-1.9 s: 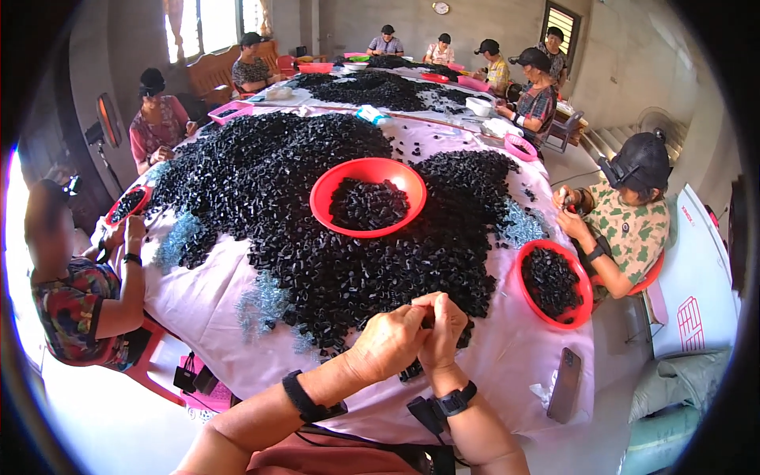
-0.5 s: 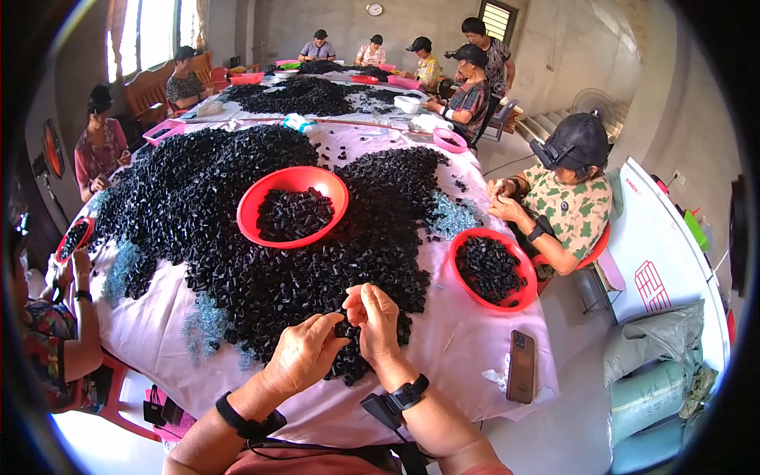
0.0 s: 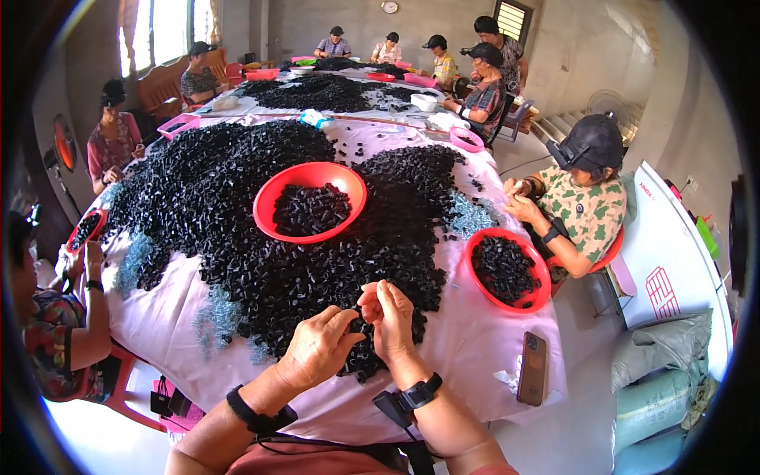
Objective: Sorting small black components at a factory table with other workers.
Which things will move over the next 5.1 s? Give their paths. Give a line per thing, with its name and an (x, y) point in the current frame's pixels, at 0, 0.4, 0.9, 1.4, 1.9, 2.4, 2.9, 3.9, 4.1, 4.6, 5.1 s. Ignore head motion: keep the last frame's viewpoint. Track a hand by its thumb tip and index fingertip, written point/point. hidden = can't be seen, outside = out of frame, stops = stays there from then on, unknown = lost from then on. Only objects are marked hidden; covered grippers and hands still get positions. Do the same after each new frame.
small black plastic piece: hidden hidden hidden hidden (324, 308) (340, 301) (352, 296) (361, 290) (357, 291) (343, 304) (338, 307)
left hand: (358, 336)/(357, 315) (363, 348)/(360, 332) (315, 248)/(311, 217) (326, 306)/(334, 292) (323, 314)/(327, 304) (332, 306)/(338, 294) (295, 323)/(299, 321) (297, 362)/(297, 362) (302, 363)/(300, 362) (314, 311)/(318, 306) (332, 297)/(335, 292)
right hand: (383, 281)/(365, 288) (387, 280)/(368, 287) (394, 278)/(375, 284) (394, 279)/(376, 283) (381, 282)/(367, 286) (340, 308)/(343, 297) (357, 295)/(355, 288) (365, 291)/(362, 282) (360, 294)/(355, 283) (348, 305)/(342, 299) (343, 305)/(337, 302)

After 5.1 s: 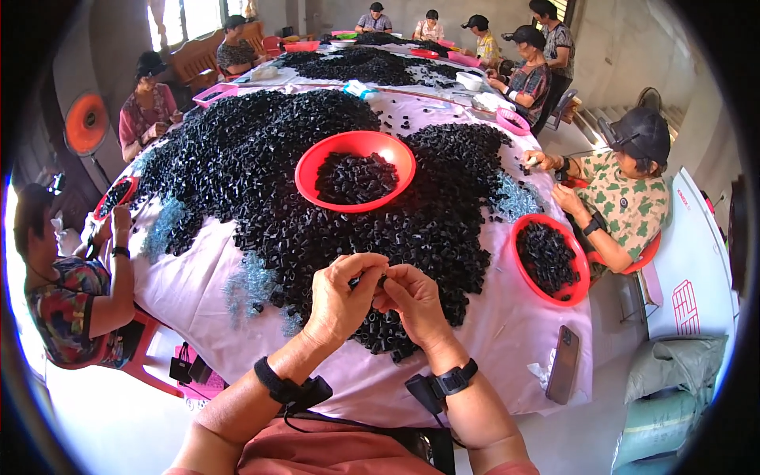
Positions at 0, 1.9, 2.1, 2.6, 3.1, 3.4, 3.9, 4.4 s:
left hand: (377, 270)/(381, 265) (372, 289)/(384, 268) (366, 289)/(376, 265) (337, 324)/(340, 323) (338, 331)/(337, 329) (335, 335)/(335, 330) (354, 294)/(353, 281) (368, 280)/(372, 272)

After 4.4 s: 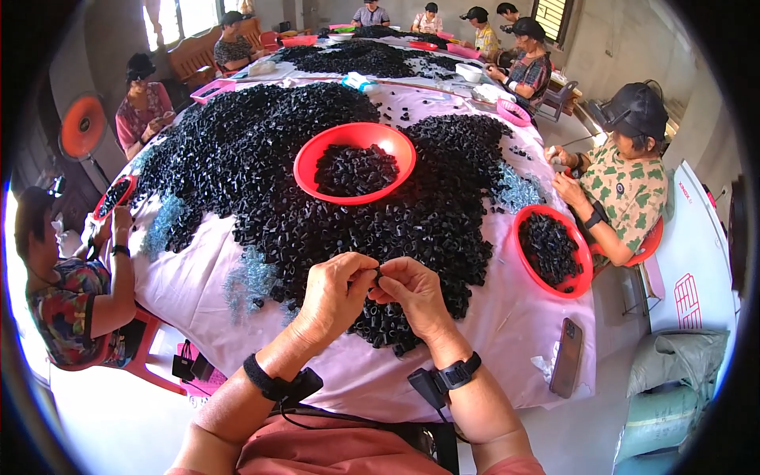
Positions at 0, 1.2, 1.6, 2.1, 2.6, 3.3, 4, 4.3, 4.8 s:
small black plastic piece: (351, 283) (351, 286) (363, 286) (378, 285) (379, 285) hidden hidden hidden hidden
left hand: (369, 272)/(372, 265) (366, 275)/(369, 273) (368, 277)/(374, 273) (387, 298)/(385, 268) (383, 297)/(382, 271) (381, 295)/(382, 274) (356, 248)/(364, 232) (349, 296)/(355, 293) (352, 310)/(355, 299)
right hand: (381, 278)/(379, 269) (379, 280)/(381, 270) (380, 278)/(381, 267) (383, 277)/(382, 257) (382, 276)/(382, 255) (382, 278)/(378, 263) (413, 257)/(407, 249) (412, 257)/(405, 248) (406, 260)/(400, 252)

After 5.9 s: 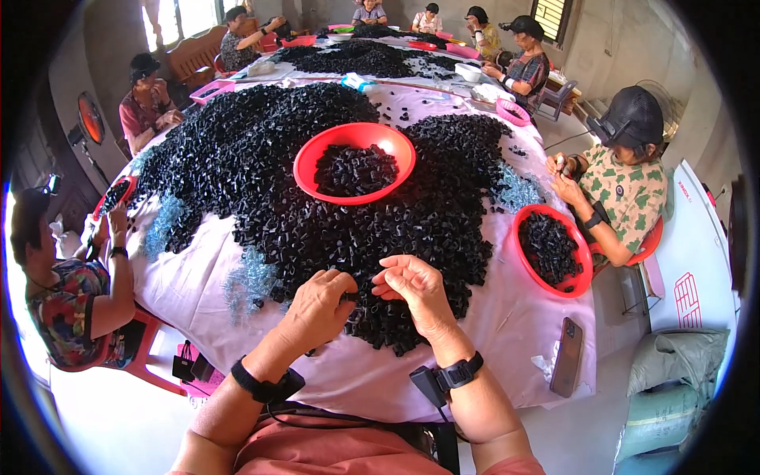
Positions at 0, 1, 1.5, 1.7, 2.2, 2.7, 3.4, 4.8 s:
small black plastic piece: (349, 297) (376, 282) (376, 283) (378, 280) (372, 287) (372, 290) (391, 268) (394, 265)
left hand: (350, 306)/(351, 294) (286, 299)/(290, 299) (294, 311)/(298, 307) (296, 301)/(298, 297) (356, 285)/(355, 279) (363, 287)/(363, 280) (357, 288)/(356, 287) (363, 288)/(373, 272)
right hand: (388, 272)/(382, 263) (379, 287)/(375, 279) (380, 286)/(376, 276) (380, 284)/(376, 278) (374, 291)/(367, 282) (372, 296)/(365, 285) (390, 272)/(388, 265) (396, 269)/(395, 261)

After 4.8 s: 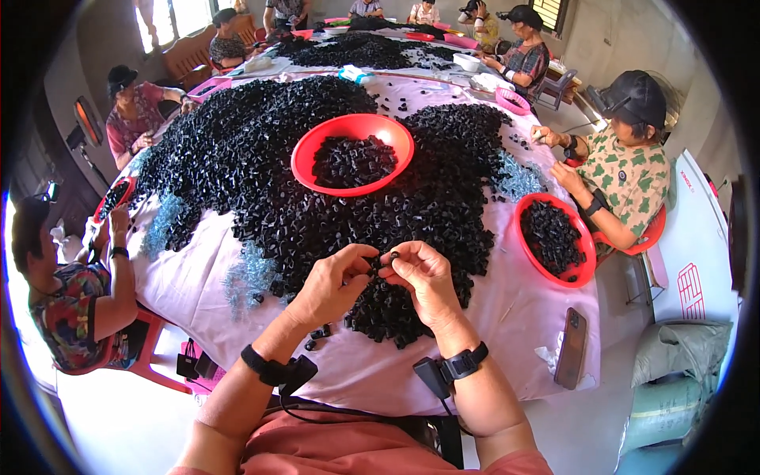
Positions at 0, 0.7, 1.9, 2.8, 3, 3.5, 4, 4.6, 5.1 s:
small black plastic piece: (393, 256) (381, 262) (379, 263) (388, 257) (387, 259) (388, 259) (387, 263) (386, 271) hidden
left hand: (362, 280)/(372, 264) (371, 262)/(377, 251) (370, 264)/(372, 259) (383, 281)/(382, 254) (382, 281)/(381, 254) (382, 284)/(380, 260) (381, 286)/(377, 265) (386, 283)/(381, 269) (358, 222)/(351, 178)
right hand: (395, 260)/(393, 252) (380, 269)/(380, 263) (381, 268)/(378, 260) (386, 264)/(384, 245) (385, 264)/(383, 248) (383, 266)/(383, 250) (381, 268)/(380, 252) (390, 258)/(387, 251) (412, 243)/(403, 239)

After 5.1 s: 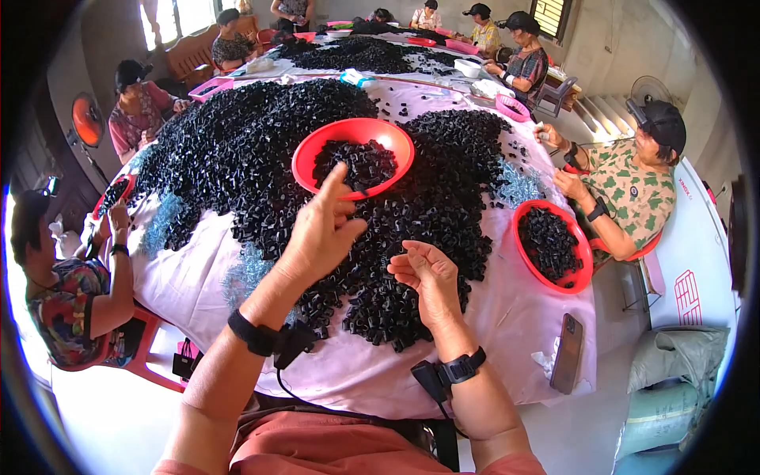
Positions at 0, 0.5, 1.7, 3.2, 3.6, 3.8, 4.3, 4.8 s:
small black plastic piece: hidden hidden (377, 284) (380, 267) (384, 268) (383, 269) (370, 284) (365, 286)
left hand: (359, 227)/(353, 182) (383, 283)/(391, 271) (375, 292)/(382, 280) (292, 315)/(291, 317) (295, 328)/(300, 324) (296, 327)/(302, 323) (329, 302)/(330, 297) (354, 284)/(354, 282)
right hand: (412, 248)/(403, 244) (419, 245)/(412, 240) (406, 251)/(399, 245) (384, 272)/(377, 262) (385, 275)/(384, 262) (383, 275)/(382, 263) (371, 289)/(368, 280) (369, 290)/(366, 284)

